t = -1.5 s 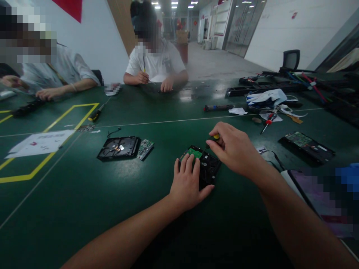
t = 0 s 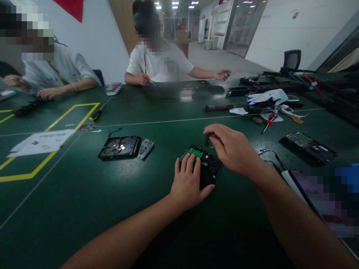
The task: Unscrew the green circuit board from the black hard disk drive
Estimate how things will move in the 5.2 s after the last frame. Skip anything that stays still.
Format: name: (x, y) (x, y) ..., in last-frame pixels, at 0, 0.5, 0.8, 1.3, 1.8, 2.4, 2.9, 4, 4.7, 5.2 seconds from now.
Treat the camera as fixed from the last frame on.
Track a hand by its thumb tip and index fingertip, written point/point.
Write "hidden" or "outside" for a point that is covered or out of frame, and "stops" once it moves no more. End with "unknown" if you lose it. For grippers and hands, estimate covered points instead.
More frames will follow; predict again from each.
right hand: (221, 138)/(210, 136) (217, 135)/(214, 131) (220, 137)/(209, 130) (221, 136)/(215, 130) (216, 139)/(218, 136) (219, 139)/(209, 135) (217, 138)/(212, 136) (218, 135)/(211, 130) (218, 137)/(217, 135) (219, 137)/(211, 137)

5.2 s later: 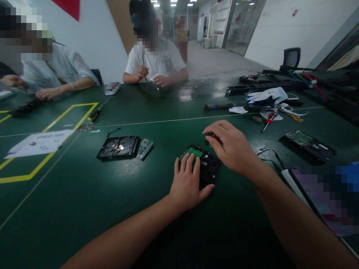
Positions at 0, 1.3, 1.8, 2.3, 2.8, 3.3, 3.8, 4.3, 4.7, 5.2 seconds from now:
right hand: (218, 137)/(210, 137) (216, 136)/(218, 132) (217, 136)/(212, 129) (220, 137)/(211, 132) (220, 137)/(209, 131) (222, 136)/(211, 130) (216, 137)/(217, 134) (217, 137)/(211, 133) stops

